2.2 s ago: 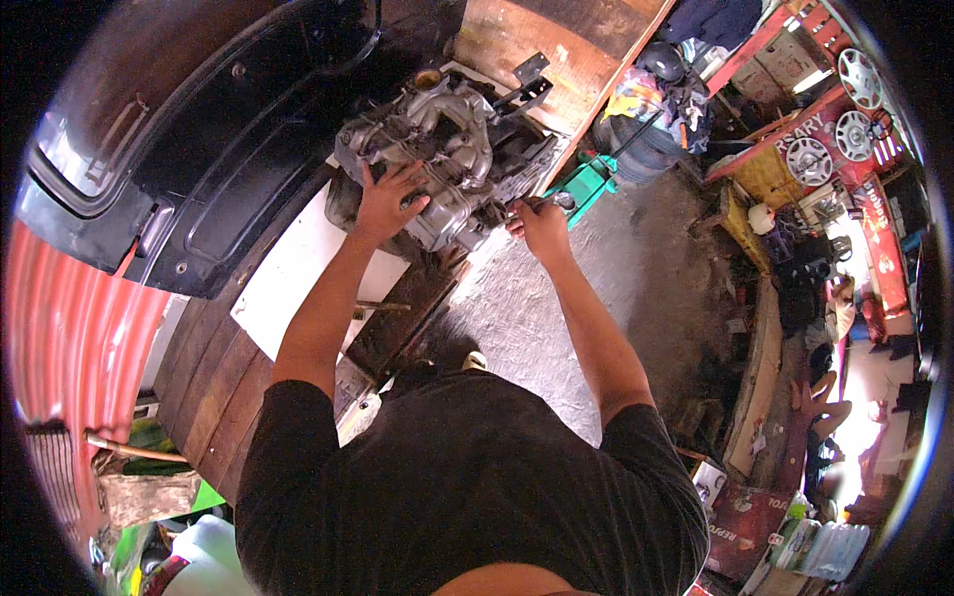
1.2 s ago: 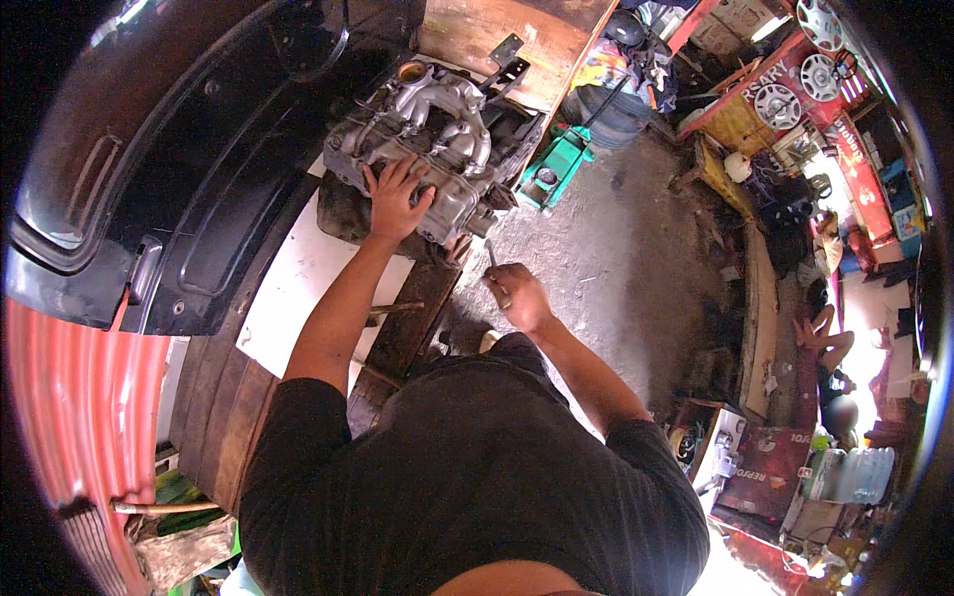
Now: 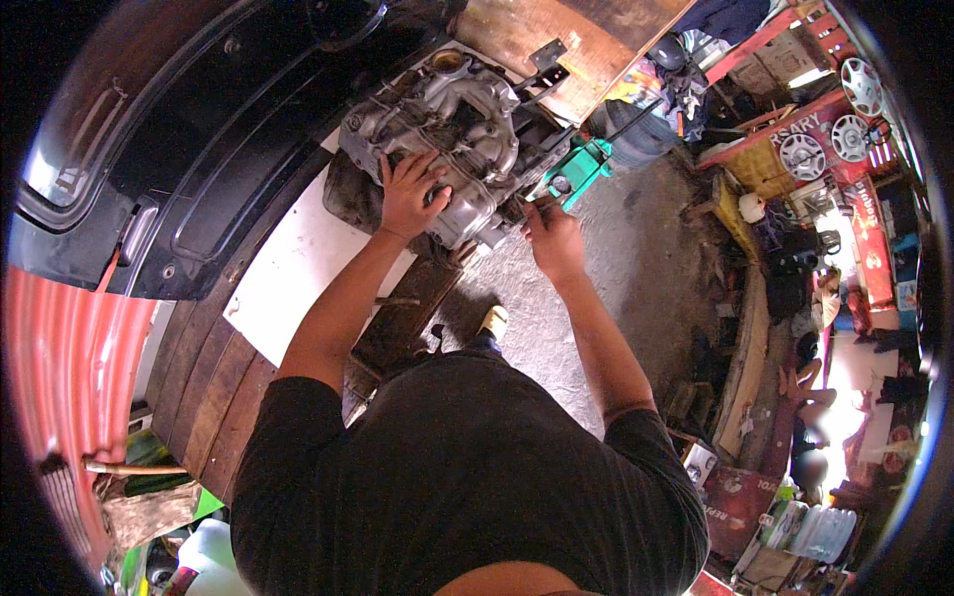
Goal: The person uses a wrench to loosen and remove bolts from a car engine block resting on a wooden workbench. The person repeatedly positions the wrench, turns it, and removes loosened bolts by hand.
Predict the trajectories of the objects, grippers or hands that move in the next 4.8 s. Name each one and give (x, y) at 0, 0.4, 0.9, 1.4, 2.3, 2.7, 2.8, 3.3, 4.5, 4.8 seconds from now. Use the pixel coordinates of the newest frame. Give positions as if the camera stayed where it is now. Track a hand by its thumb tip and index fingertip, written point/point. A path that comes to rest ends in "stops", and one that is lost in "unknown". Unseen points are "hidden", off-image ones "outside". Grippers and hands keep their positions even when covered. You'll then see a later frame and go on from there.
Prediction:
metal combination wrench: (537, 213) (484, 266) (542, 267) (548, 232) (511, 253) (521, 255) (519, 253) (554, 237) (521, 235) (516, 238)
right hand: (528, 209)/(529, 213) (474, 282)/(476, 270) (544, 268)/(540, 266) (555, 225)/(545, 228) (502, 254)/(508, 246) (514, 264)/(516, 252) (516, 261)/(517, 251) (551, 245)/(545, 239) (496, 224)/(502, 231) (493, 227)/(499, 229)

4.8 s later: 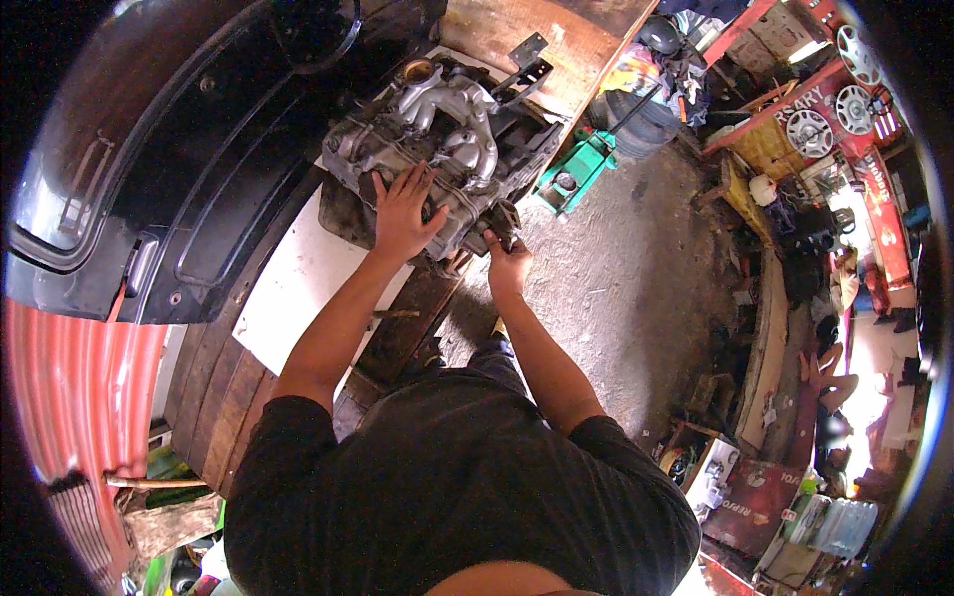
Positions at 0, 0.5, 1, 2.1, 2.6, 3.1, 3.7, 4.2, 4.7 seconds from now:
metal combination wrench: (511, 243) (499, 288) (499, 286) (518, 239) (519, 252) stops

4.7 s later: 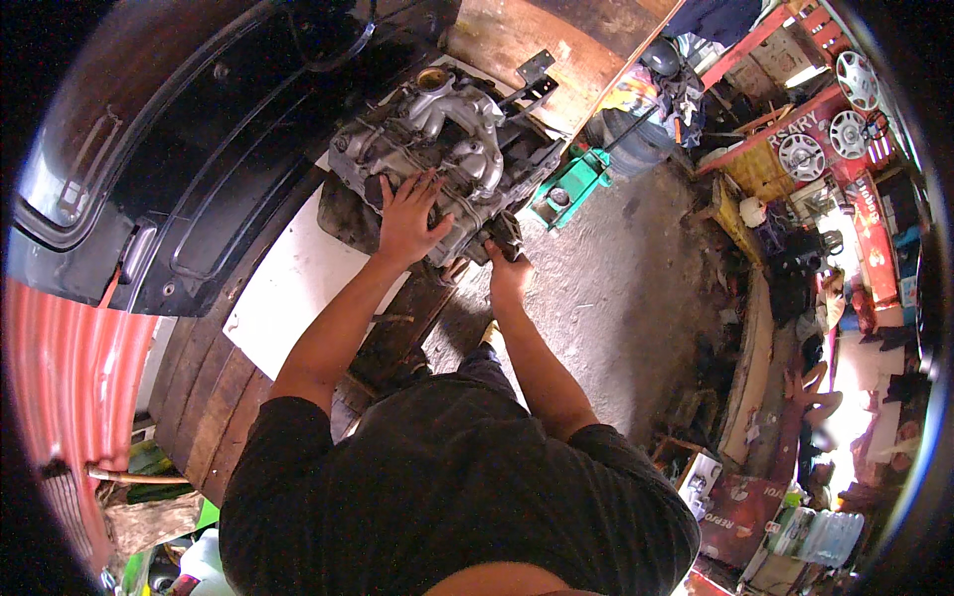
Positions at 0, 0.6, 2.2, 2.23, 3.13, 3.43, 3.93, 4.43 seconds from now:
metal combination wrench: (511, 259) (512, 258) (514, 264) (514, 264) (514, 260) (514, 258) (521, 271) (479, 297)
small dark bolt: hidden hidden hidden hidden hidden hidden (502, 253) (447, 283)
left hand: (450, 215)/(439, 179) (449, 217)/(440, 179) (450, 221)/(441, 184) (450, 223)/(440, 185) (451, 216)/(441, 179) (450, 217)/(441, 180) (450, 218)/(440, 181) (376, 278)/(366, 247)
right hand: (487, 244)/(496, 246) (488, 247)/(495, 246) (489, 252)/(496, 250) (488, 253)/(495, 252) (490, 245)/(497, 245) (487, 247)/(496, 246) (501, 259)/(506, 257) (456, 290)/(461, 281)

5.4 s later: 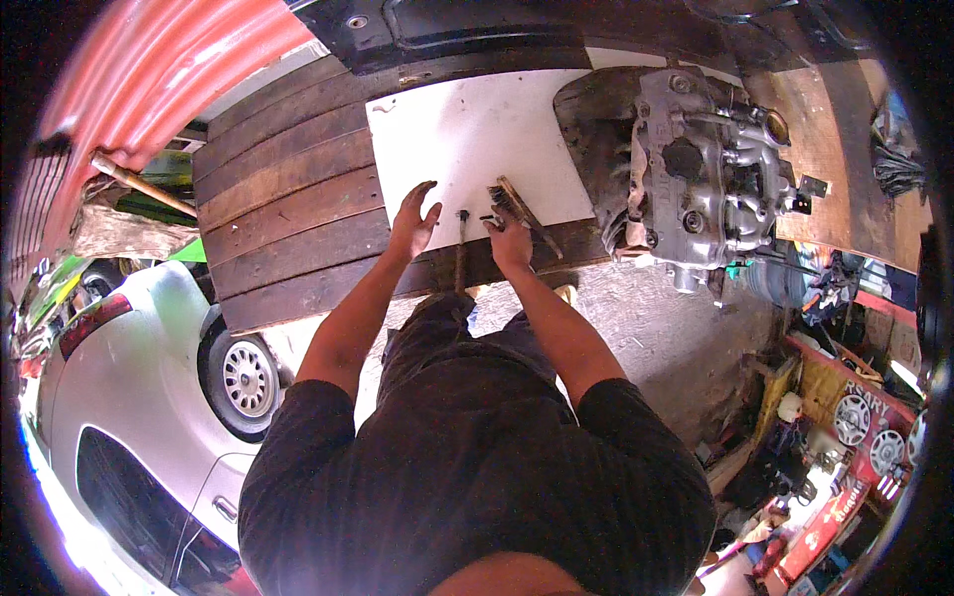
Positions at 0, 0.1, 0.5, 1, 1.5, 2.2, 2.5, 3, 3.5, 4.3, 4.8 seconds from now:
metal combination wrench: (501, 212) (503, 215) (543, 244) (605, 292) (668, 337) (709, 314) (706, 318) (676, 324) (630, 306) (619, 275) (614, 263)
right hand: (482, 225)/(495, 212) (485, 225)/(498, 212) (534, 226)/(537, 221) (635, 272)/(618, 256) (686, 338)/(683, 326) (733, 348)/(720, 340) (723, 338)/(717, 325) (677, 344)/(675, 333) (624, 333)/(624, 317) (616, 285)/(601, 286) (612, 267)/(598, 272)

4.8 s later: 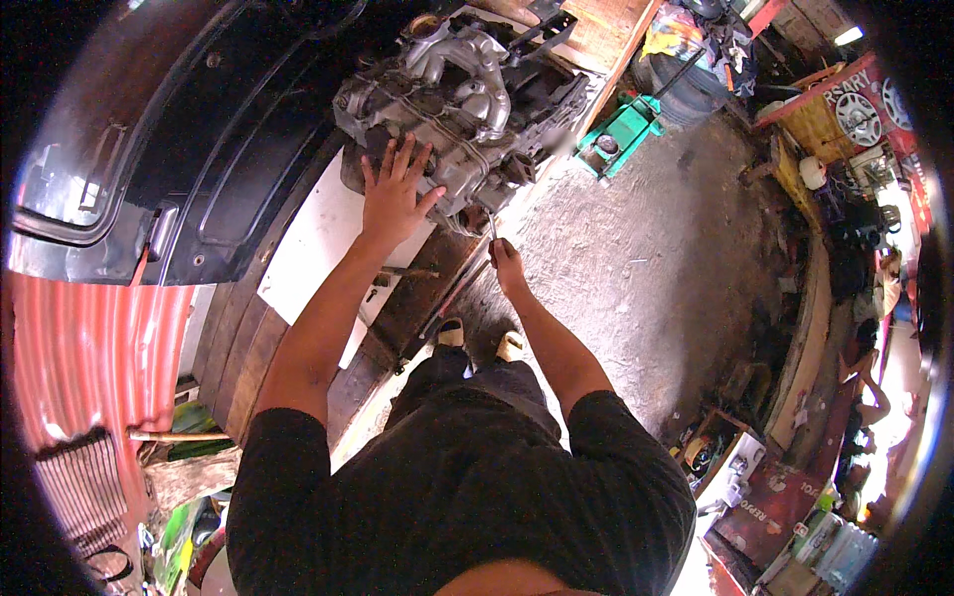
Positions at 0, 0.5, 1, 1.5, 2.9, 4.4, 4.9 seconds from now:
metal combination wrench: (495, 235) (483, 244) (499, 244) (499, 244) (548, 213) (503, 239) (546, 206)
left hand: (441, 189)/(427, 144) (438, 187)/(428, 147) (437, 158)/(436, 122) (437, 160)/(434, 123) (431, 158)/(429, 124) (450, 191)/(434, 132) (445, 189)/(431, 132)
right hand: (496, 240)/(491, 253) (483, 244)/(468, 252) (497, 247)/(485, 258) (496, 246)/(483, 259) (533, 217)/(555, 212) (506, 231)/(493, 243) (530, 212)/(545, 201)

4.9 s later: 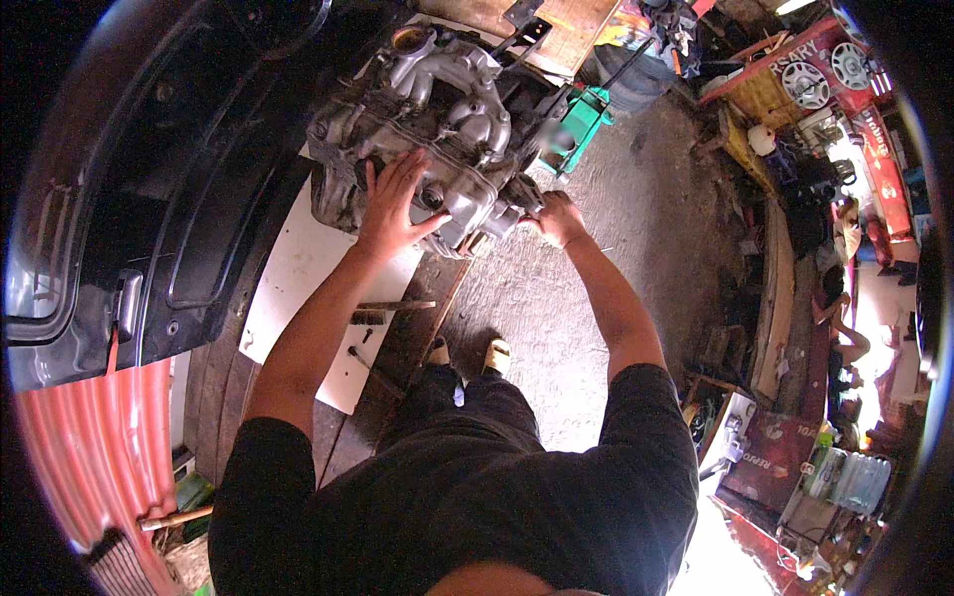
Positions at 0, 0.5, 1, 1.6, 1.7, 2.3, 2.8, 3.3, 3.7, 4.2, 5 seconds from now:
metal combination wrench: (534, 218) (515, 258) (481, 259) (468, 256) (475, 256) (542, 223) (500, 265) (477, 265) (492, 246) (530, 213) (524, 229)
left hand: (444, 216)/(427, 157) (451, 212)/(433, 154) (439, 225)/(410, 158) (436, 219)/(417, 145) (429, 224)/(407, 152) (438, 219)/(421, 152) (439, 218)/(420, 147) (440, 220)/(418, 149) stops
right hand: (519, 226)/(531, 212) (519, 266)/(515, 285) (487, 259)/(475, 279) (472, 252)/(456, 250) (479, 251)/(465, 253) (533, 231)/(542, 226) (501, 268)/(496, 278) (483, 256)/(473, 268) (491, 245)/(484, 250) (526, 220)/(527, 214) (507, 235)/(518, 225)

